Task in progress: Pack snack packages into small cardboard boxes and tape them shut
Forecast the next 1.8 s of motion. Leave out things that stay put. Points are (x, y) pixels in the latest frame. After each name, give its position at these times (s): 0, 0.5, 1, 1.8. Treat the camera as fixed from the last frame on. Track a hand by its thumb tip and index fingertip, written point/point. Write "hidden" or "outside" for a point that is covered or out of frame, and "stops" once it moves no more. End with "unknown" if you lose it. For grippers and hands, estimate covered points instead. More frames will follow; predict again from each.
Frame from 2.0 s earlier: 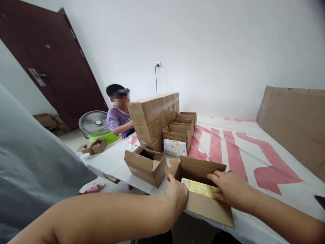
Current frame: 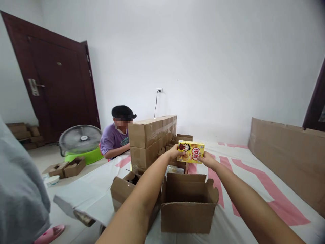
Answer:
yellow snack box: (191, 152) (197, 153) (239, 223) (197, 206)
small cardboard box: (188, 205) (188, 205) (188, 205) (184, 183)
left hand: (187, 148)/(187, 147) (193, 154)/(190, 145) outside/(187, 227) (175, 217)/(175, 201)
right hand: (196, 157)/(197, 153) (198, 159)/(199, 154) (246, 220)/(237, 210) (202, 210)/(201, 203)

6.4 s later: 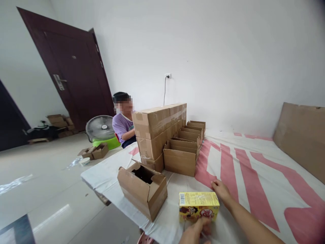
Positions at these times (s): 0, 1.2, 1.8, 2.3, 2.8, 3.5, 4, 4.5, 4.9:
yellow snack box: hidden (178, 171) (180, 165) (182, 163) stops
small cardboard box: (143, 190) (143, 190) (143, 190) (143, 190) (150, 192) (159, 201) (196, 217) (213, 233) (213, 233)
right hand: (209, 181)/(210, 186) (213, 195)/(211, 198) (213, 194)/(211, 197) (213, 195)/(211, 198) (212, 195)/(211, 197) (213, 195)/(211, 197) (217, 181)/(211, 186) outside/(205, 206) (227, 232)/(228, 202)

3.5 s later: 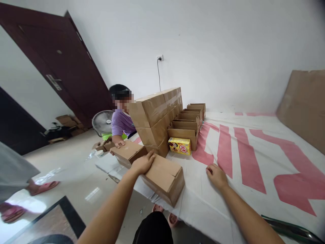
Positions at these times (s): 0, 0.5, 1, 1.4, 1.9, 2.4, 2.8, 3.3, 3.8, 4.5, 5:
small cardboard box: (162, 178) (193, 188) (206, 198) (206, 198) (207, 198) (208, 199) (208, 202) (206, 198) (207, 195) (206, 197) (203, 191)
green utility knife: (287, 228) (287, 228) (287, 228) (287, 228) (275, 227) (208, 169) (190, 167) (229, 180) (268, 219) (272, 222) (276, 226)
left hand: (154, 155)/(153, 152) (178, 161)/(175, 155) (190, 174)/(188, 160) (186, 176)/(187, 162) (183, 180)/(187, 163) (182, 180)/(187, 163) (182, 180)/(187, 163) (182, 180)/(187, 163) (183, 181)/(186, 164) (183, 181)/(185, 164) (185, 176)/(186, 163)
right hand: (208, 169)/(206, 171) (210, 157)/(205, 163) (198, 214)/(196, 178) (214, 195)/(218, 174) (286, 236)/(271, 219) (218, 170)/(206, 164) (193, 171)/(186, 167) (225, 187)/(216, 185) (282, 221)/(266, 210) (207, 179)/(205, 183) (281, 231)/(279, 234)

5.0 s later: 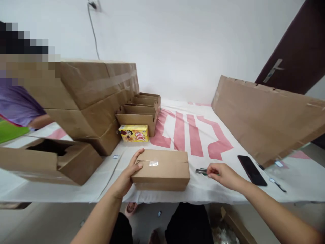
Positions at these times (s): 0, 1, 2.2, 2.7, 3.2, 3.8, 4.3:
small cardboard box: (161, 169) (163, 173) (165, 172) (168, 178) (168, 171) (162, 176) (162, 176)
blue snack bag: hidden hidden (161, 182) (161, 182) (160, 172) (157, 157) (153, 118)
left hand: (142, 161)/(143, 149) (137, 180)/(136, 172) (136, 189)/(135, 186) (139, 205)/(137, 201) (143, 195)/(145, 190) (142, 159)/(134, 153) (146, 113)/(143, 107)
right hand: (209, 174)/(208, 176) (211, 171)/(209, 172) (184, 175)/(178, 152) (181, 182)/(176, 171) unknown

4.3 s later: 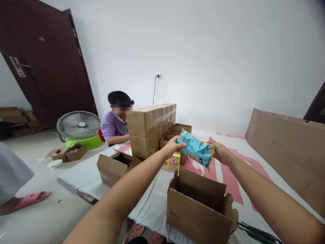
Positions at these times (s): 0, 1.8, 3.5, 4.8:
small cardboard box: (201, 209) (167, 163) (174, 149) (174, 149)
small cardboard box: (118, 169) (118, 169) (118, 169) (123, 173)
blue snack bag: (196, 149) hidden (181, 190) (170, 164)
left hand: (189, 144)/(185, 139) (157, 180)/(149, 171) (175, 156)/(173, 155) (148, 158)/(148, 153)

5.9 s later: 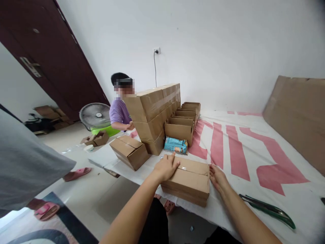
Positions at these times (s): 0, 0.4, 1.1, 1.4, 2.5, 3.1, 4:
small cardboard box: (186, 180) (191, 181) (203, 186) (201, 186) (202, 183) stops
green utility knife: (268, 209) (254, 203) (207, 166) (189, 161) (249, 205) (253, 208) (261, 213)
left hand: (180, 161)/(176, 154) (174, 164)/(175, 154) (181, 164)/(186, 160) (178, 156)/(186, 159) (183, 162)/(184, 158) (183, 161)/(185, 159) (181, 177)/(177, 174)
right hand: (211, 162)/(208, 166) (252, 203)/(249, 192) (216, 166)/(208, 160) (192, 163)/(183, 160) (257, 209)/(247, 199) (202, 170)/(198, 169) (268, 240)/(257, 239)

